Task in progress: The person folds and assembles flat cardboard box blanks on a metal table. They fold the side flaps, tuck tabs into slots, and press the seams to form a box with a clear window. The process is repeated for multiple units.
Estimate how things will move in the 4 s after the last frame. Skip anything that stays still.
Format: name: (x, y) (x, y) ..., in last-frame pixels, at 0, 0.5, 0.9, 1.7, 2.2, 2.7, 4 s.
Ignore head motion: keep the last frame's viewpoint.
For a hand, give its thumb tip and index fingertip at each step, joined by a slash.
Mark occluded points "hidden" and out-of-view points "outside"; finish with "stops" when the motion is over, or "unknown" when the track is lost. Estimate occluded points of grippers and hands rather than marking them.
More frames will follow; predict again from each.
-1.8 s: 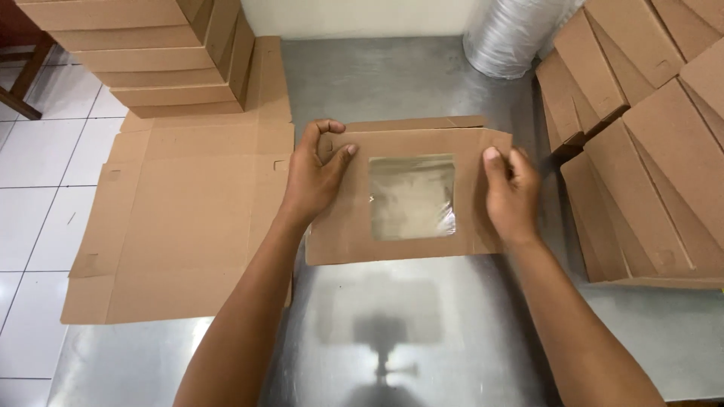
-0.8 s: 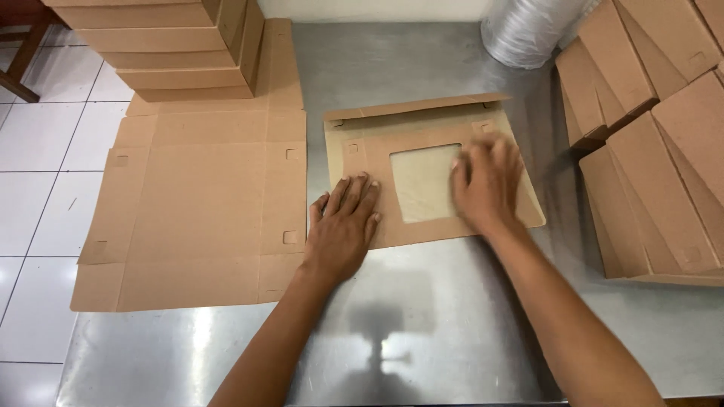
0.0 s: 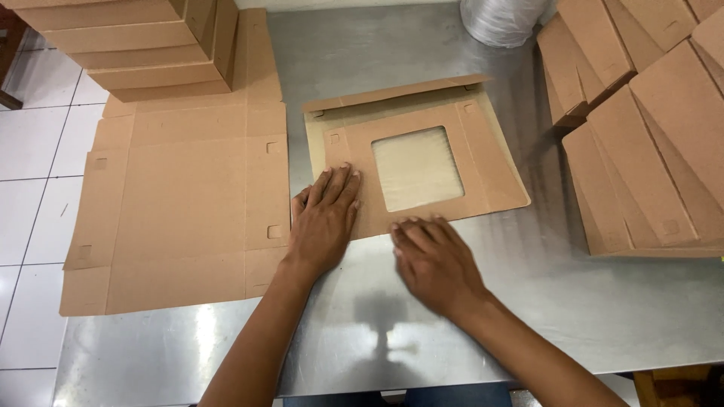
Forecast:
brown cardboard box blank with clear window: (412, 161) (410, 163) (417, 156) (416, 158) (413, 158) (415, 157) (434, 162)
left hand: (357, 201)/(357, 177) (356, 203)/(357, 177) (410, 208)/(417, 188) (426, 248)/(422, 220) (363, 251)/(363, 226) (347, 252)/(358, 221) (342, 205)/(350, 198)
right hand: (396, 253)/(394, 234) (491, 224)/(490, 217) (504, 216)/(500, 193) (498, 220)/(496, 204) (485, 224)/(489, 207) (362, 252)/(364, 237) (510, 231)/(541, 170)

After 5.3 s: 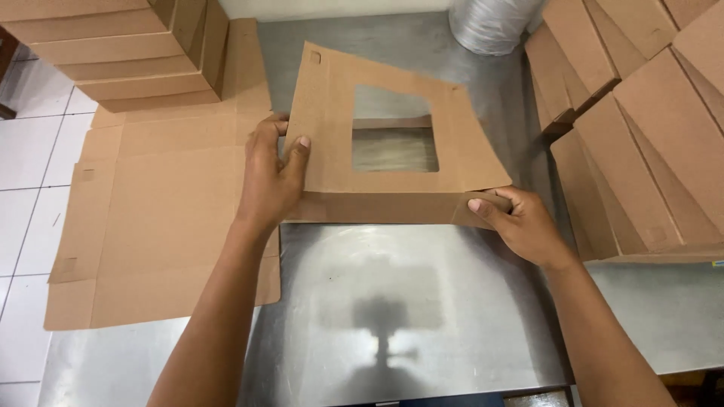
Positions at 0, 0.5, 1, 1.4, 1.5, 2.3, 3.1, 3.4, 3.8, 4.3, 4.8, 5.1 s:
brown cardboard box blank with clear window: (390, 147) (393, 151) (396, 153) (397, 154) (398, 153) (401, 154) (385, 129) stops
left hand: (304, 142)/(295, 133) (319, 150)/(298, 139) (353, 204)/(341, 171) (348, 215)/(342, 185) (346, 214)/(341, 185) (347, 214)/(342, 185) (454, 225)/(449, 192) (408, 222)/(400, 195) (341, 220)/(326, 192) (323, 220)/(313, 186) (317, 218)/(310, 190) (317, 218)/(311, 191)
right hand: (469, 198)/(467, 199) (464, 198)/(480, 193) (478, 187)/(509, 172) (407, 241)/(391, 228) (390, 247)/(377, 234) (463, 233)/(453, 222) (468, 215)/(461, 169) (464, 218)/(449, 188) (462, 219)/(449, 191) (400, 218)/(397, 201) (328, 215)/(322, 200) (405, 216)/(397, 203)

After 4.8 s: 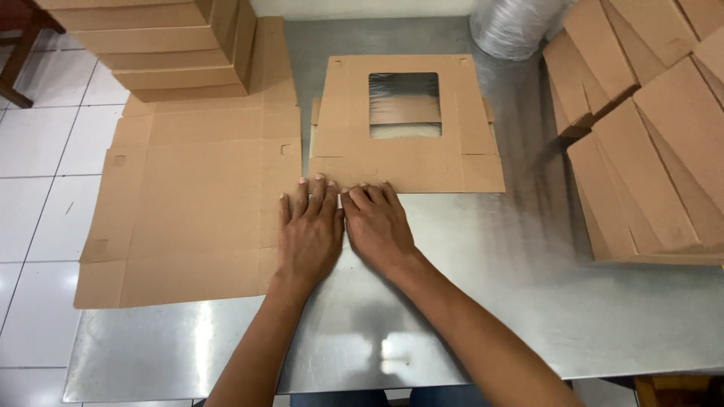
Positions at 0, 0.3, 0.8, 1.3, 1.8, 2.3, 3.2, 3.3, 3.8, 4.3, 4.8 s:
brown cardboard box blank with clear window: (405, 127) (406, 128) (412, 126) (412, 128) (409, 129) (407, 129) (418, 132) (423, 144) (424, 207) (405, 216) (428, 217)
left hand: (340, 211)/(333, 185) (339, 212)/(334, 185) (397, 216)/(376, 187) (469, 223)/(459, 192) (367, 218)/(359, 192) (340, 214)/(337, 185) (369, 242)/(365, 214) (399, 273)/(393, 240) (371, 255)/(355, 228) (335, 242)/(329, 255) (540, 343)/(509, 250)
right hand: (350, 209)/(344, 194) (424, 213)/(416, 200) (492, 212)/(473, 190) (491, 212)/(474, 195) (494, 210)/(481, 198) (415, 211)/(413, 205) (490, 199)/(480, 188) (509, 195)/(501, 186) (501, 190)/(509, 171) (471, 186)/(473, 166) (456, 205)/(449, 162)

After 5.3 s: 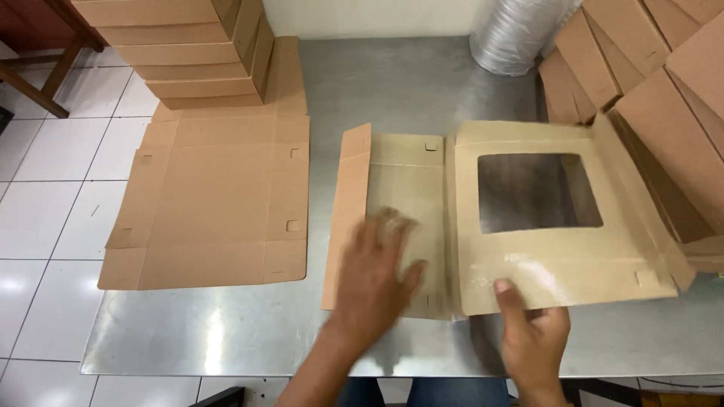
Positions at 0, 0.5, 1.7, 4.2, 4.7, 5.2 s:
brown cardboard box blank with clear window: (481, 220) (452, 174) (365, 156) hidden (419, 232) (386, 164)
left hand: (419, 262)/(415, 226) (300, 259)/(302, 206) (352, 296)/(329, 266) (387, 90)/(381, 63) (318, 334)/(342, 311) (258, 184)/(231, 168)
right hand: (502, 281)/(505, 267) (564, 170)/(593, 133) (384, 250)/(362, 231) unknown

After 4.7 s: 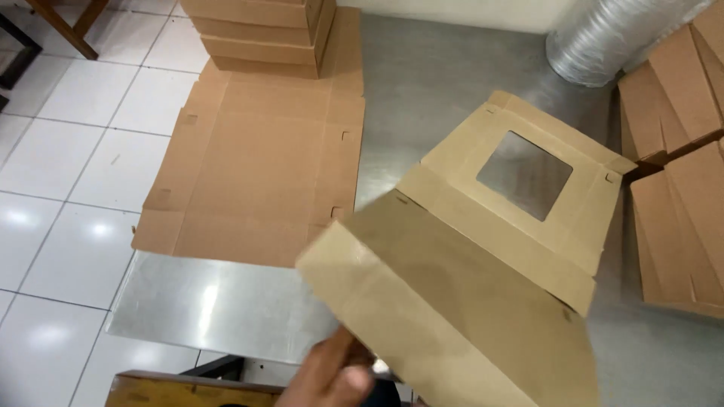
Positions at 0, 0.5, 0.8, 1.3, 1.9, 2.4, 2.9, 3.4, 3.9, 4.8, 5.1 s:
brown cardboard box blank with clear window: (486, 254) (442, 166) (435, 169) (434, 155) (445, 152) (457, 153) (453, 152) (453, 153) (455, 152) (462, 146) (460, 144)
left hand: (366, 351)/(383, 322) (302, 168)/(274, 146) (307, 235)/(319, 198) (327, 262)/(335, 239) (396, 283)/(396, 267) (375, 245)/(374, 215) (370, 248)/(370, 236) stops

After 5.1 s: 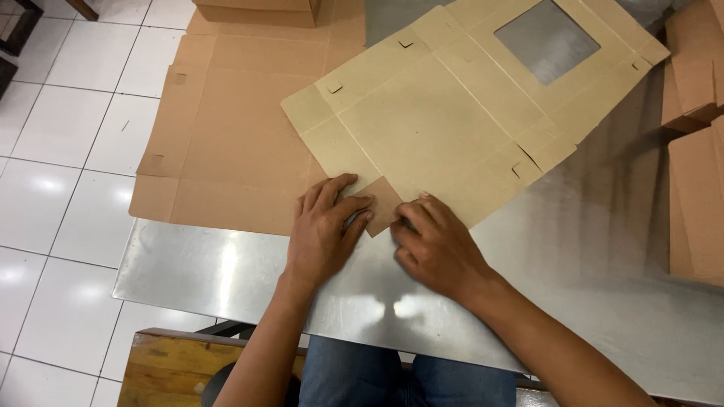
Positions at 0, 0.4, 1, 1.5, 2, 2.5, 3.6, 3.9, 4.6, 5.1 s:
brown cardboard box blank with clear window: (469, 102) (469, 101) (473, 104) (478, 104) (478, 105) (479, 103) (487, 105) (486, 105) (460, 124) (453, 122)
left hand: (369, 214)/(370, 204) (369, 214)/(369, 204) (368, 218)/(377, 207) (380, 236)/(402, 218) (355, 258)/(374, 242) (380, 245)/(399, 218) (364, 239)/(356, 226) (384, 224)/(372, 228) (309, 207)/(306, 210) (328, 218)/(327, 208)
right hand: (402, 237)/(393, 228) (386, 250)/(375, 245) (438, 224)/(418, 217) (446, 218)/(421, 203) (444, 218)/(421, 206) (443, 217)/(421, 204) (452, 212)/(424, 195) (452, 211)/(426, 192) (440, 226)/(434, 188) (458, 203)/(448, 187)

